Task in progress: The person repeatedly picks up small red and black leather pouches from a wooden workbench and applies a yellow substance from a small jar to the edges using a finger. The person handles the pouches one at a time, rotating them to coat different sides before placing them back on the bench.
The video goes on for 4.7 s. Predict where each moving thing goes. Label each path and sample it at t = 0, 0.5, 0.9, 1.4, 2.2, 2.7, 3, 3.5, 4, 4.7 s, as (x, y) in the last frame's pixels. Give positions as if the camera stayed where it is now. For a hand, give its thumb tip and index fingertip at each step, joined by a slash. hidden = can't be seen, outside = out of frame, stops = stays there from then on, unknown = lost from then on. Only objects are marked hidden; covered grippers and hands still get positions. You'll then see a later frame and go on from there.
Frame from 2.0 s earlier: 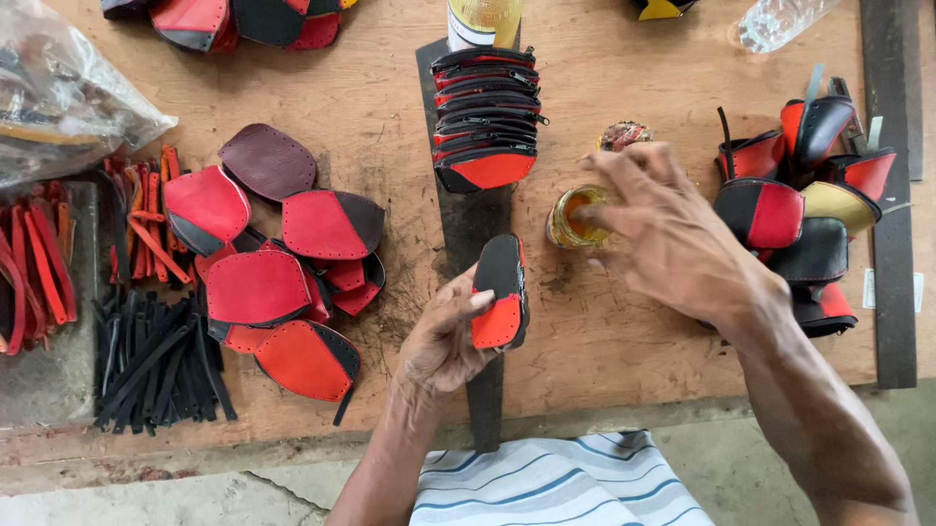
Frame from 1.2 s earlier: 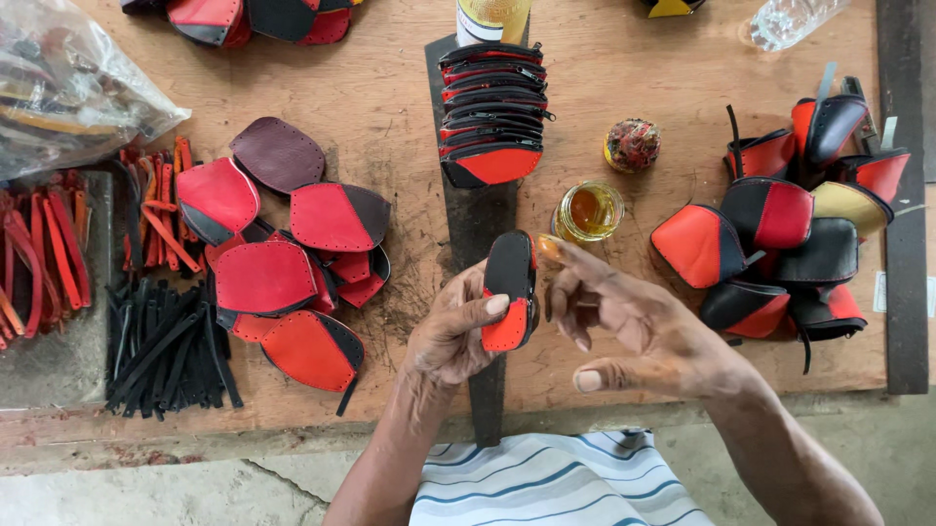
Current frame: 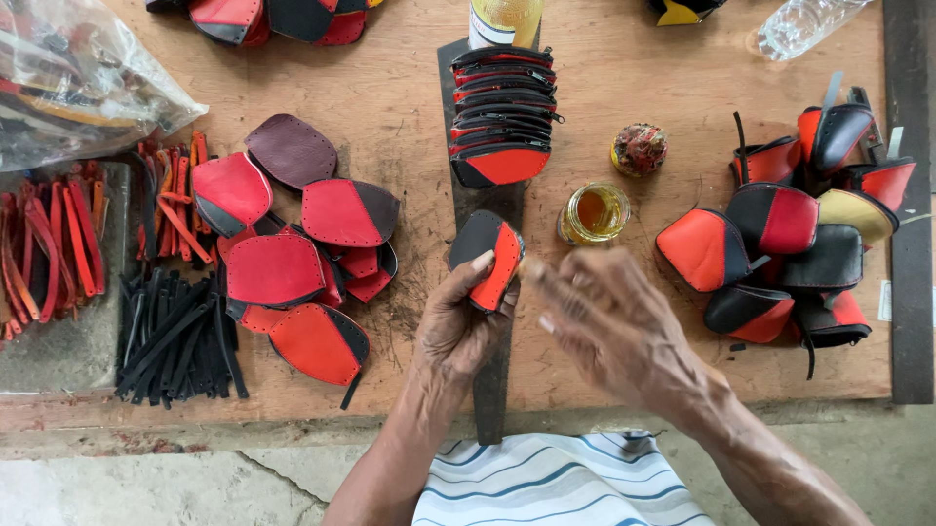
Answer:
black and orange-red leather pouch: (488, 260) (493, 251) (492, 250) (489, 249) (498, 254) (503, 268) (496, 281) (485, 288) (482, 281) (499, 267)
left hand: (478, 258)/(490, 250) (483, 249)/(497, 236) (481, 249)/(500, 237) (477, 248)/(498, 237) (487, 260)/(504, 257) (496, 278)/(519, 243) (485, 283)/(505, 240) (479, 294)/(497, 250) (472, 282)/(496, 242) (491, 271)/(506, 227)
right hand: (541, 326)/(520, 272) (573, 307)/(520, 275) (594, 307)/(531, 265) (577, 296)/(514, 264) (570, 296)/(519, 261) (584, 303)/(522, 273) (603, 278)/(581, 240) (612, 268)/(597, 216) (639, 287)/(645, 235) (562, 356)/(522, 339)

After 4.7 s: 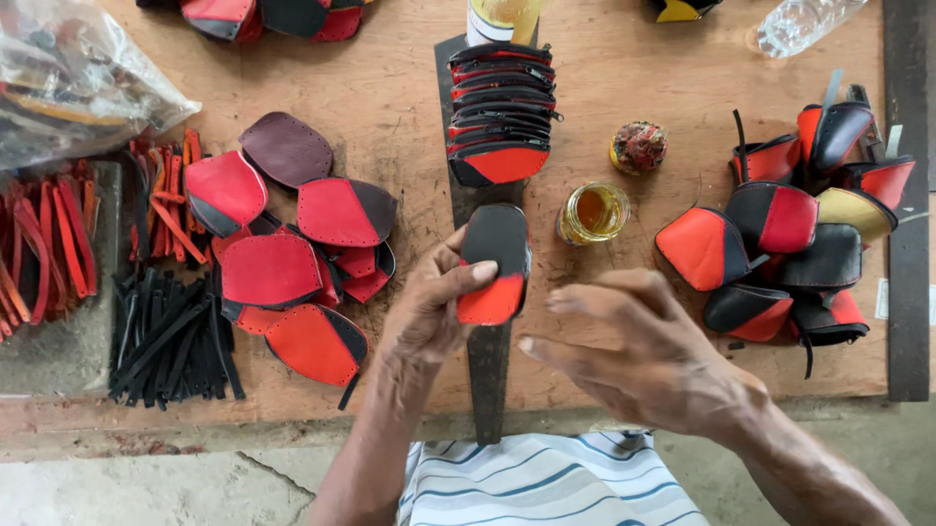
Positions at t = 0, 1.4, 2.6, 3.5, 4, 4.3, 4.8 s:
black and orange-red leather pouch: (494, 264) (485, 320) (477, 282) (477, 266) (478, 263) (473, 255) (460, 234)
left hand: (487, 268)/(501, 223) (485, 335)/(514, 291) (470, 284)/(492, 245) (470, 272)/(476, 227) (474, 269)/(478, 213) (468, 258)/(475, 205) (455, 238)/(457, 188)
right hand: (558, 356)/(518, 339) (605, 287)/(558, 278) (605, 305)/(549, 293) (613, 308)/(537, 269) (581, 285)/(538, 250) (601, 294)/(521, 265) (586, 307)/(516, 286)

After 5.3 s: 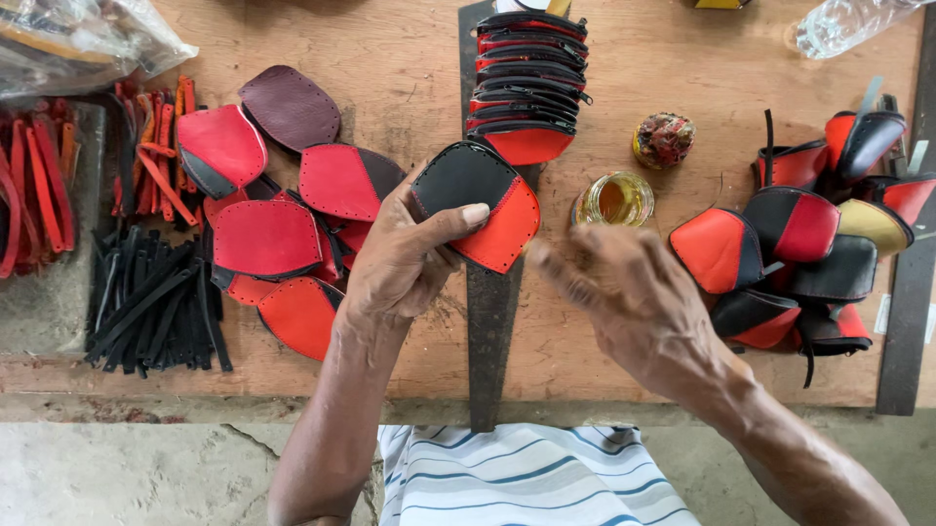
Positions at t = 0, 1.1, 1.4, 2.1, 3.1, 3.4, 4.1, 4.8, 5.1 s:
black and orange-red leather pouch: (477, 205) (475, 198) (474, 198) (484, 212) (509, 278) (510, 297) (519, 300) (522, 291) (515, 276)
left hand: (480, 210)/(475, 162) (481, 202)/(470, 162) (479, 202)/(468, 159) (474, 229)/(458, 204) (512, 278)/(522, 247) (511, 302)/(530, 262) (525, 309)/(540, 263) (524, 296)/(539, 253) (516, 280)/(527, 240)
right hand: (608, 287)/(536, 253) (593, 272)/(541, 235) (590, 293)/(527, 259) (648, 267)/(645, 208) (649, 324)/(665, 246) (604, 377)/(589, 257) (604, 363)/(586, 260) (600, 368)/(577, 252) (600, 365)/(579, 253)

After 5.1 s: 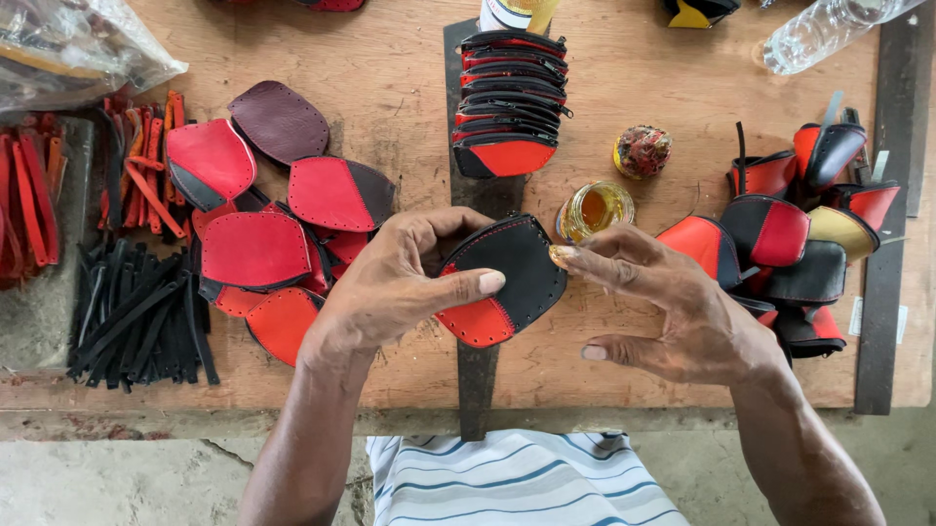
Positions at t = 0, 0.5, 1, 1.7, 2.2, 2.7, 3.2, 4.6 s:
black and orange-red leather pouch: (500, 279) (494, 262) (488, 247) (490, 247) (472, 228) (462, 210) (465, 209) (494, 210)
left hand: (501, 282)/(511, 244) (494, 268)/(489, 217) (488, 258)/(482, 195) (492, 253)/(489, 194) (476, 234)/(473, 187) (471, 219)/(470, 195) (477, 218)/(469, 186) (487, 206)/(487, 187)
right hand: (585, 363)/(561, 255) (576, 351)/(559, 244) (576, 383)/(540, 339) (564, 337)/(544, 239) (558, 333)/(541, 241) (551, 319)/(524, 248) (565, 289)/(531, 242) (648, 322)/(666, 281)

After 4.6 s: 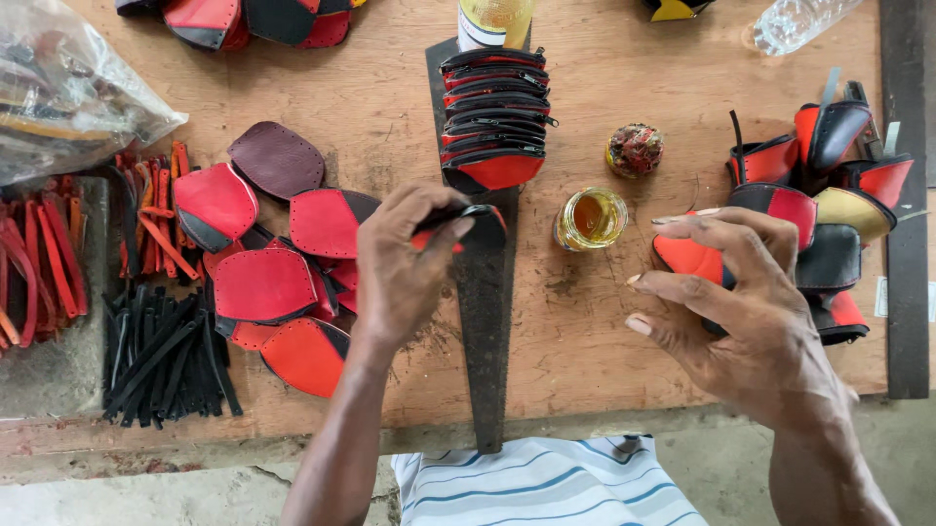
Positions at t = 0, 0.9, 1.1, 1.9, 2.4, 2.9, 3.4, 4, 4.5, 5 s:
black and orange-red leather pouch: (464, 229) (505, 171) (505, 170) (483, 189) stops
red and dark brown leather pouch: (335, 222) (335, 222) (335, 222) (368, 243) (414, 285) (419, 284) (426, 296) (481, 305) (481, 332) (472, 323)
left hand: (464, 225)/(461, 206) (517, 189)/(520, 162) (516, 194)/(522, 150) (384, 255)/(361, 200) (441, 318)/(401, 230) (430, 301)/(410, 252) (431, 313)/(411, 271) (483, 309)/(487, 270) (470, 344)/(499, 315) (459, 327)/(488, 302)
right hand: (633, 326)/(644, 284) (636, 320)/(639, 275) (636, 318)/(639, 275) (588, 319)/(590, 280) (571, 313)/(570, 268) (607, 303)/(601, 229) (585, 283)/(570, 227) (653, 267)/(679, 206) (535, 419)/(508, 292) (530, 426)/(499, 343)

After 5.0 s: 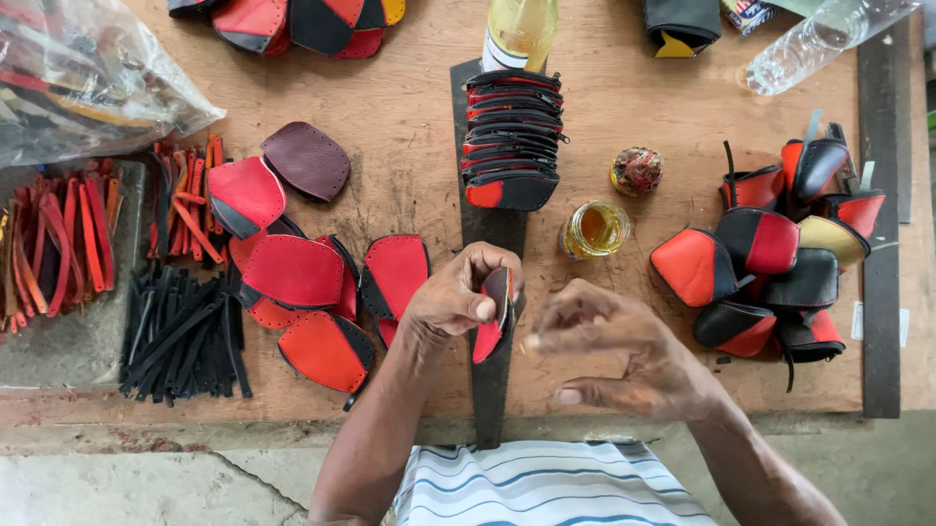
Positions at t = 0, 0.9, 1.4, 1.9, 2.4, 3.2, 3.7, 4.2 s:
red and dark brown leather pouch: (493, 314) (497, 290) (494, 292) (493, 325) (487, 304) (504, 291) (515, 295) (507, 292)
left hand: (486, 313)/(511, 294) (492, 283)/(506, 253) (498, 282)/(506, 250) (499, 328)/(508, 287) (487, 291)/(505, 265) (498, 286)/(518, 252) (510, 295)/(529, 257) (507, 294)/(519, 266)
right hand: (554, 405)/(528, 324) (548, 336)/(528, 287) (573, 311)/(530, 287) (547, 343)/(516, 305) (534, 326)/(499, 281) (638, 289)/(628, 233) (620, 268)/(606, 222) (664, 315)/(709, 242)

